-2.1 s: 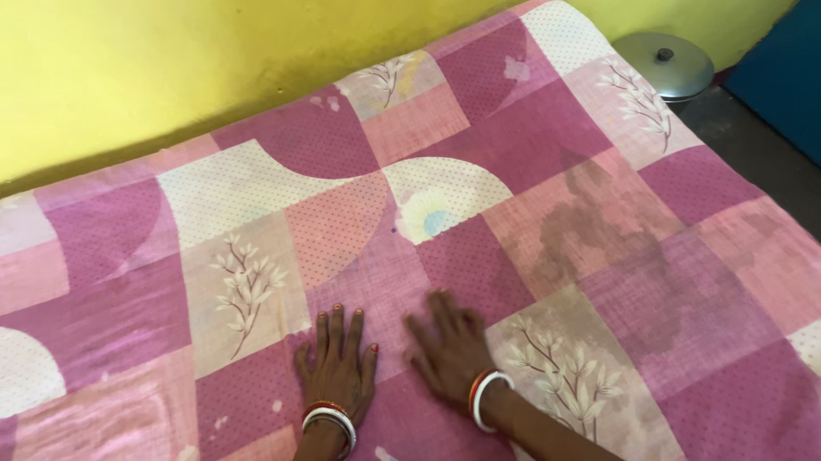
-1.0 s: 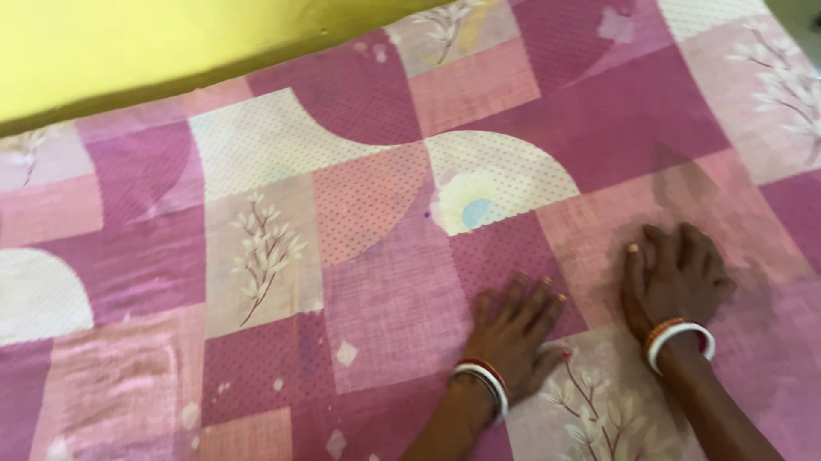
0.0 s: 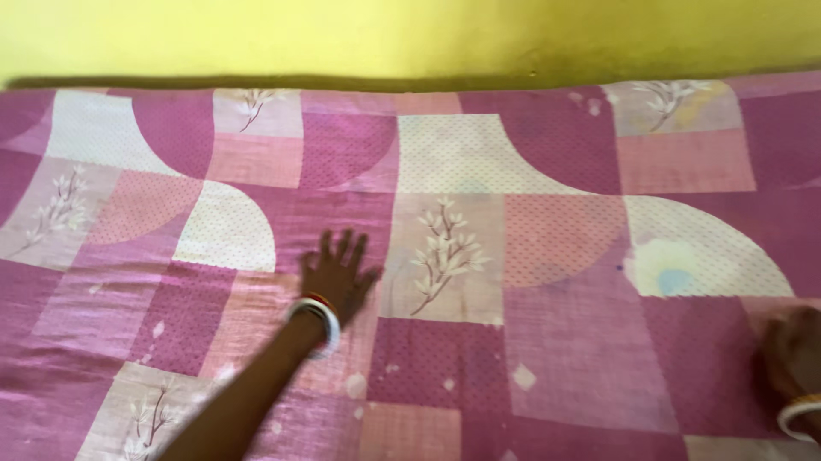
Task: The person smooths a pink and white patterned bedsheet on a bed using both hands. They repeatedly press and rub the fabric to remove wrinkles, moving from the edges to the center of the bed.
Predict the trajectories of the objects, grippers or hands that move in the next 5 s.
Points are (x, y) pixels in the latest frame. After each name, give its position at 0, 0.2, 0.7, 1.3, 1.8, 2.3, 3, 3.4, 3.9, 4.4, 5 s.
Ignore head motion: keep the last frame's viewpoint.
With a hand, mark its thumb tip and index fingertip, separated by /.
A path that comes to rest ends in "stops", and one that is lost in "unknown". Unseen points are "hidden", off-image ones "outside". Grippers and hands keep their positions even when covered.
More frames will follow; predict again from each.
pink and white patterned bedsheet: (410, 275) (375, 267) (315, 253) (274, 265) (184, 328) (137, 370) (27, 451) outside outside outside (8, 421)
left hand: (380, 270)/(365, 233) (385, 294)/(376, 255) (373, 298)/(366, 260) (222, 307)/(202, 282) (164, 364)/(138, 343) (156, 391)/(130, 369) outside outside outside outside (61, 341)/(25, 327)

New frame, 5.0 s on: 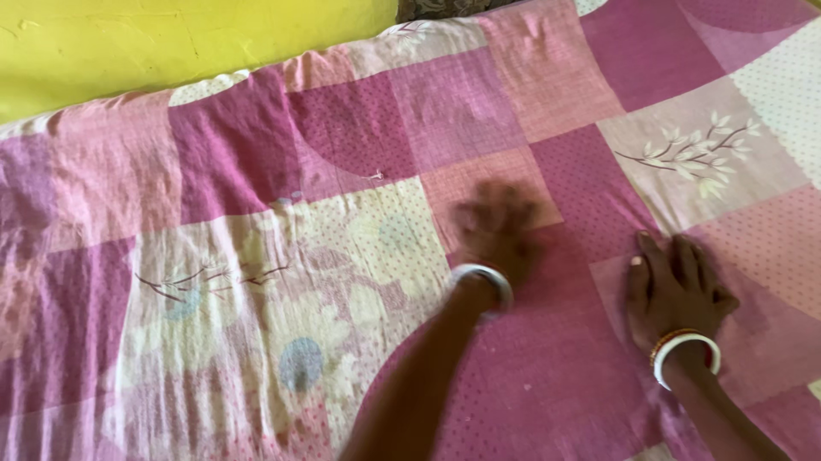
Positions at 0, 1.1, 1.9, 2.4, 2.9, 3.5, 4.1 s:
pink and white patterned bedsheet: (430, 250) (312, 327) (252, 415) (213, 424) (149, 388) (81, 370) (34, 293)
left hand: (530, 244)/(524, 198) (292, 358)/(260, 307) outside outside (51, 443)/outside outside outside
right hand: (636, 266)/(646, 236) (355, 389)/(361, 344) (332, 393)/(333, 336) (328, 407)/(349, 346) outside/(105, 455) (48, 425)/(73, 364) outside

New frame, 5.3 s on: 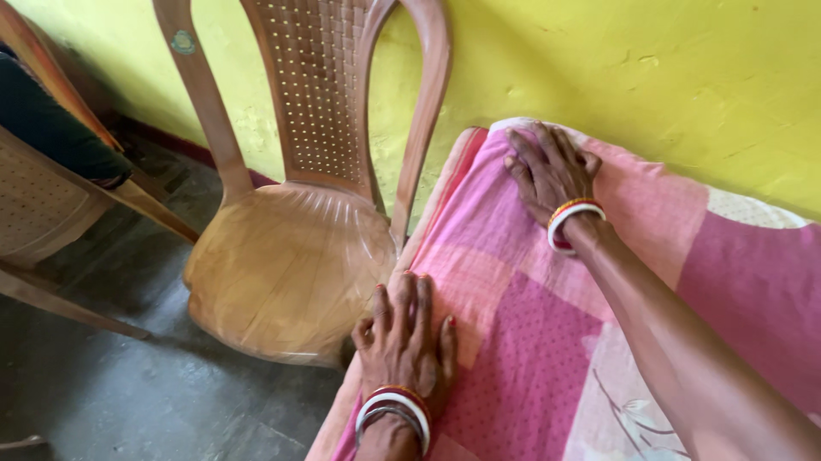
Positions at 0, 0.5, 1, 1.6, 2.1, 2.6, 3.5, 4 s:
pink and white patterned bedsheet: (590, 320) (604, 332) (648, 364) (657, 330) (664, 342) (656, 390) outside outside
left hand: (448, 324)/(419, 277) (442, 330)/(413, 283) (496, 310)/(452, 263) (672, 317)/(664, 257) (666, 319)/(657, 258) (554, 355)/(553, 303) (511, 381)/(506, 324) outside/(448, 456)
right hand: (514, 159)/(514, 129) (731, 214)/(755, 193) (713, 239)/(757, 214) outside (754, 335)/(803, 292) (754, 334)/(787, 291) (524, 405)/(546, 356) outside

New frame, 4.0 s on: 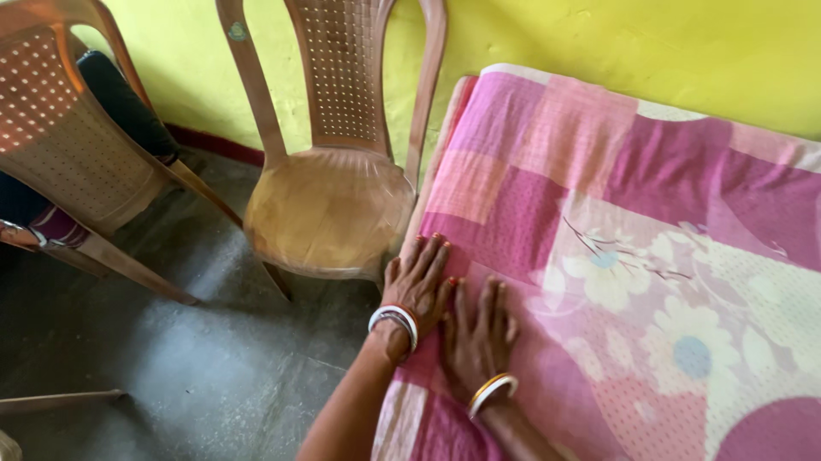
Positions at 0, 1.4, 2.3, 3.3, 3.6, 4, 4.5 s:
pink and white patterned bedsheet: (616, 282) (690, 422) (771, 416) outside outside outside outside
left hand: (449, 282)/(443, 243) (471, 361)/(474, 322) (777, 459)/(767, 405) outside outside outside outside
right hand: (437, 319)/(458, 280) outside/(572, 430) outside/(790, 435) outside outside outside outside

